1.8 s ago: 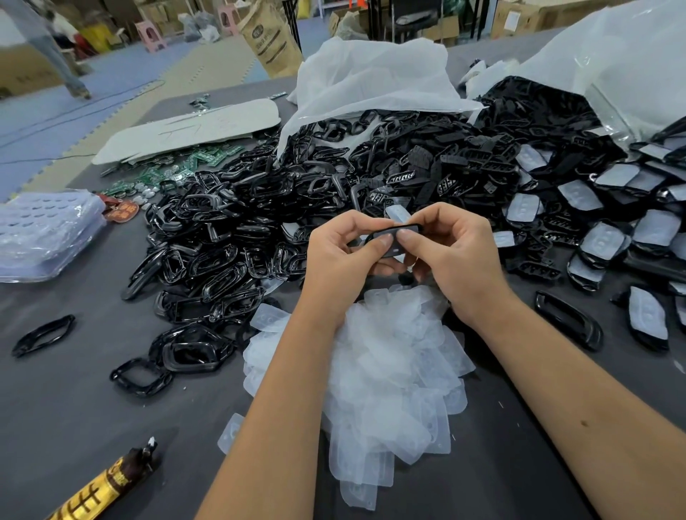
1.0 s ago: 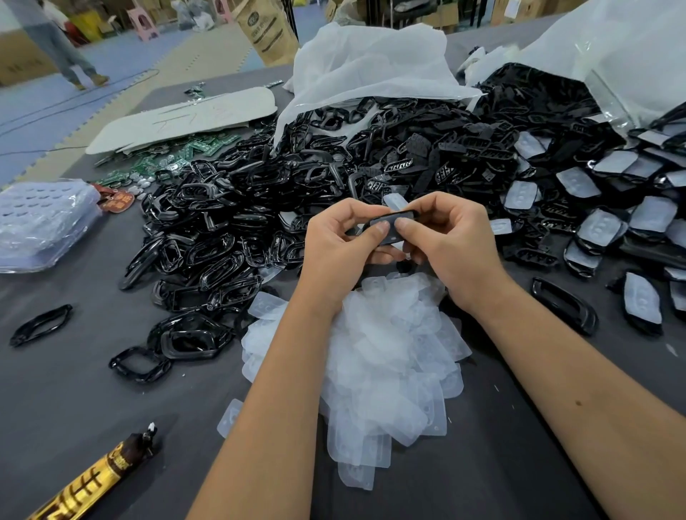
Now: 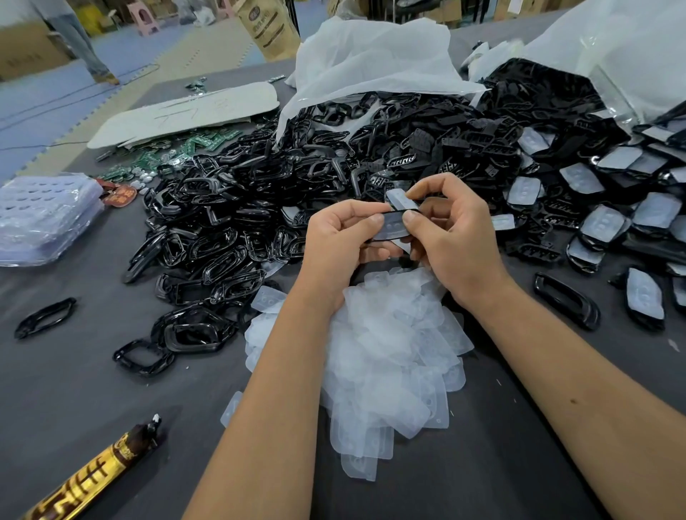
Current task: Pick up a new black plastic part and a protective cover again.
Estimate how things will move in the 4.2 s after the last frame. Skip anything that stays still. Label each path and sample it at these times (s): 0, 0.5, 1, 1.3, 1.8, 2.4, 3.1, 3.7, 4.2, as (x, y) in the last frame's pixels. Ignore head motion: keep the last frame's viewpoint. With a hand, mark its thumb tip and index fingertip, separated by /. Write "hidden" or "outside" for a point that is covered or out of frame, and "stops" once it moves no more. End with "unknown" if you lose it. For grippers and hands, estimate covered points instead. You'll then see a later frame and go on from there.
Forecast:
black key fob shell with translucent cover: (390, 225) (390, 225) (368, 225) (390, 203) (390, 216) (388, 218) (390, 220) (394, 220) (412, 206)
left hand: (377, 222)/(388, 214) (382, 222)/(383, 220) (359, 213)/(365, 210) (372, 210)/(390, 212) (372, 208)/(387, 215) (376, 210)/(390, 213) (379, 212)/(389, 216) (383, 213)/(391, 217) (394, 208)/(407, 196)
right hand: (410, 213)/(412, 202) (407, 213)/(405, 205) (373, 229)/(371, 213) (407, 204)/(404, 213) (404, 218)/(402, 196) (400, 231)/(401, 196) (404, 232)/(399, 192) (401, 220)/(401, 198) (420, 211)/(413, 192)

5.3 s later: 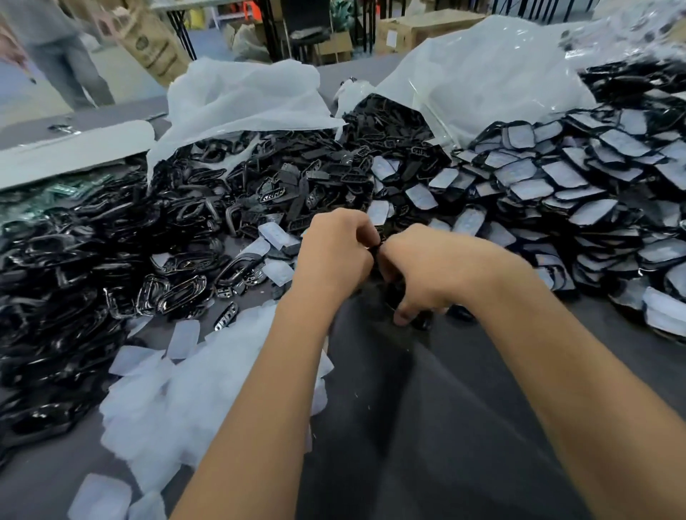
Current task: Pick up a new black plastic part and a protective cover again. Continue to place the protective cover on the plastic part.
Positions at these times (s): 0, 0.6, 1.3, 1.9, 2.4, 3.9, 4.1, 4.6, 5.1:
glossy black key fob frame: (405, 300) (241, 237) (219, 246) (238, 251) (233, 252) (245, 257) (247, 255) (229, 254) (199, 240)
left hand: (345, 252)/(377, 243) (238, 246)/(235, 239) (220, 257)/(220, 238) (237, 262)/(240, 242) (234, 258)/(232, 240) (249, 267)/(250, 246) (247, 268)/(249, 246) (236, 259)/(237, 242) (204, 248)/(198, 235)
right hand: (399, 319)/(400, 288) (260, 254)/(265, 221) (251, 254)/(244, 256) (265, 241)/(270, 244) (264, 265)/(248, 240) (258, 251)/(269, 253) (257, 250)/(278, 237) (244, 252)/(273, 239) (234, 268)/(246, 277)

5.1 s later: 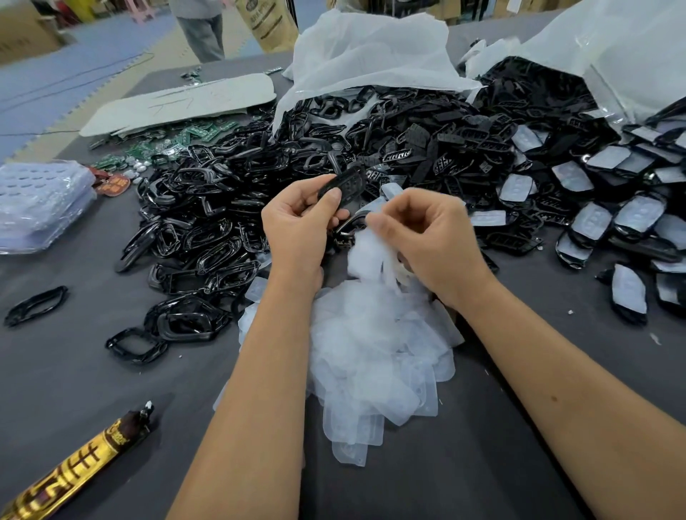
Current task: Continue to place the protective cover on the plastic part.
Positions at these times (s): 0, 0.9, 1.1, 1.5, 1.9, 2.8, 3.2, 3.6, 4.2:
glossy black key fob frame: (343, 187) (308, 175) (312, 177) (343, 185) (354, 191) (331, 186) (342, 187) (359, 193) (347, 192)
clump of translucent covers: (372, 255) (365, 241) (369, 235) (371, 229) (374, 228) (377, 225) (390, 214) hidden hidden
left hand: (336, 198)/(335, 183) (301, 184)/(297, 171) (304, 189)/(301, 175) (332, 195)/(336, 181) (344, 196)/(348, 182) (322, 190)/(323, 178) (335, 195)/(337, 183) (350, 203)/(354, 186) (339, 199)/(342, 184)
right hand: (371, 220)/(383, 230) (355, 236)/(384, 254) (372, 231)/(402, 252) (380, 232)/(379, 212) (360, 229)/(373, 230) (377, 209)/(355, 203) (381, 216)/(384, 216) (368, 217)/(387, 227) (330, 271)/(355, 259)

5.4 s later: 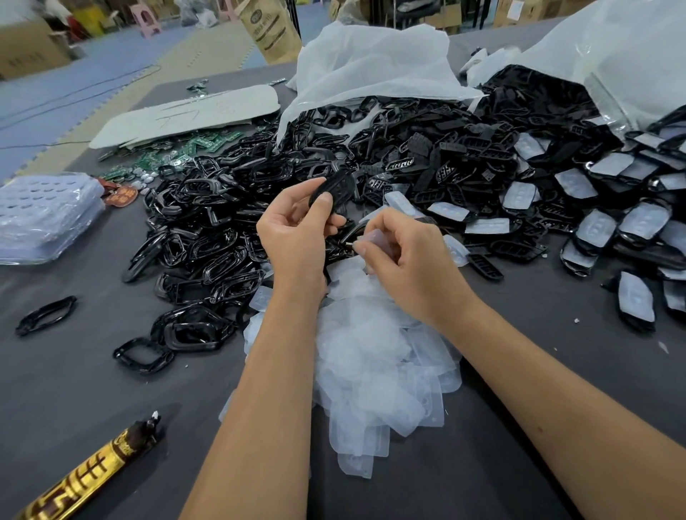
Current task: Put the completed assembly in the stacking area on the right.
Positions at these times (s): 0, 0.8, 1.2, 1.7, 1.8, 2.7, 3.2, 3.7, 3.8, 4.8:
glossy black key fob frame: (333, 191) (363, 205) (363, 206) (366, 204) (366, 207) (383, 217) (384, 223) stops
translucent protective cover: (372, 242) (388, 212) (402, 209) (400, 199) (409, 194) (388, 217) (387, 223) (389, 220) (389, 220) (386, 225)
left hand: (328, 201)/(326, 186) (356, 213)/(358, 196) (354, 214)/(358, 197) (356, 216)/(359, 197) (357, 218)/(360, 197) (359, 211)/(384, 204) (383, 224)/(383, 211) (378, 223)/(381, 211) (378, 223)/(381, 210) (387, 226)/(384, 216)
right hand: (359, 247)/(369, 250) (400, 210)/(402, 208) (411, 207)/(423, 213) (402, 204)/(399, 206) (413, 198)/(405, 201) (407, 202)/(412, 214) (408, 204)/(413, 218) (403, 207)/(418, 220) (404, 208)/(417, 210) (394, 222)/(399, 218)

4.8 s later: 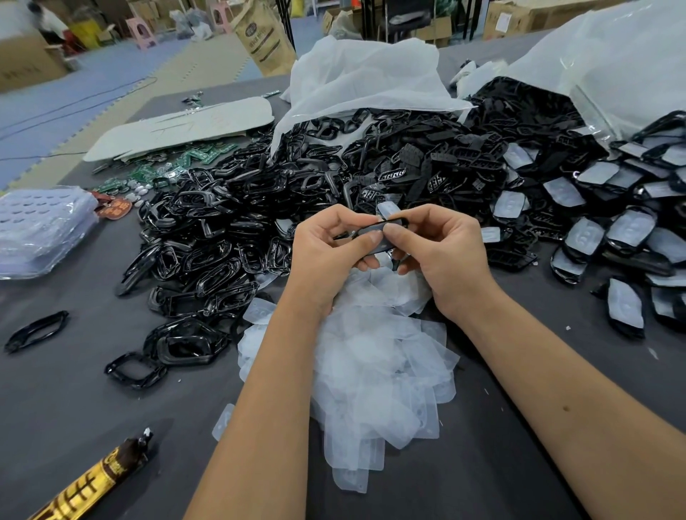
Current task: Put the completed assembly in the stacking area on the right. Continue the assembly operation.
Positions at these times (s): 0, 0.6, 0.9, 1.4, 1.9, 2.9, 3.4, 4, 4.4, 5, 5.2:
glossy black key fob frame: (378, 235) (377, 236) (360, 229) (376, 212) (366, 217) (369, 225) (400, 239) (642, 264) (634, 272) stops
translucent protective cover: (378, 236) (379, 236) (362, 232) hidden hidden hidden hidden hidden (634, 270) stops
left hand: (380, 237)/(376, 227) (378, 240)/(374, 226) (363, 236)/(359, 223) (364, 218)/(369, 218) (358, 221)/(361, 226) (360, 231)/(363, 219) (389, 253)/(389, 240) (585, 272)/(617, 270) (534, 248)/(558, 242) (378, 230)/(391, 213) (382, 228)/(391, 226)
right hand: (386, 232)/(391, 228) (401, 217)/(392, 216) (384, 220)/(370, 218) (389, 219)/(383, 217) (381, 238)/(377, 212) (380, 251)/(378, 221) (423, 256)/(407, 238) (675, 260)/(643, 258) (622, 215)/(572, 218) (448, 212)/(440, 196) (438, 220)/(436, 203)

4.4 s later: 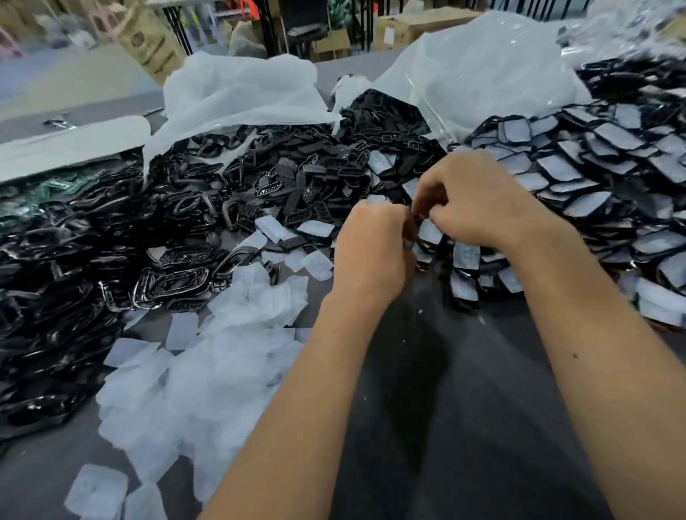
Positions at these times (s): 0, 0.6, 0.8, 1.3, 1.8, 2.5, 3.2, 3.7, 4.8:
glossy black key fob frame: hidden hidden hidden hidden (207, 257) (185, 260) (213, 262) (199, 252) (219, 255)
small black button insert: hidden hidden hidden hidden hidden (227, 248) (241, 243) (242, 241) (235, 247)
left hand: (389, 245)/(408, 237) (256, 246)/(270, 227) (260, 243)/(269, 240) (263, 254)/(278, 243) (189, 279)/(194, 264) (174, 249)/(192, 243) (188, 248)/(192, 246) (172, 257)/(180, 250) (207, 263)/(212, 247)
right hand: (448, 209)/(412, 215) (321, 220)/(313, 205) (313, 228)/(311, 212) (344, 215)/(329, 211) (307, 241)/(300, 236) (229, 266)/(233, 255) (235, 259)/(253, 237) (237, 262)/(236, 227) (246, 245)/(246, 241)

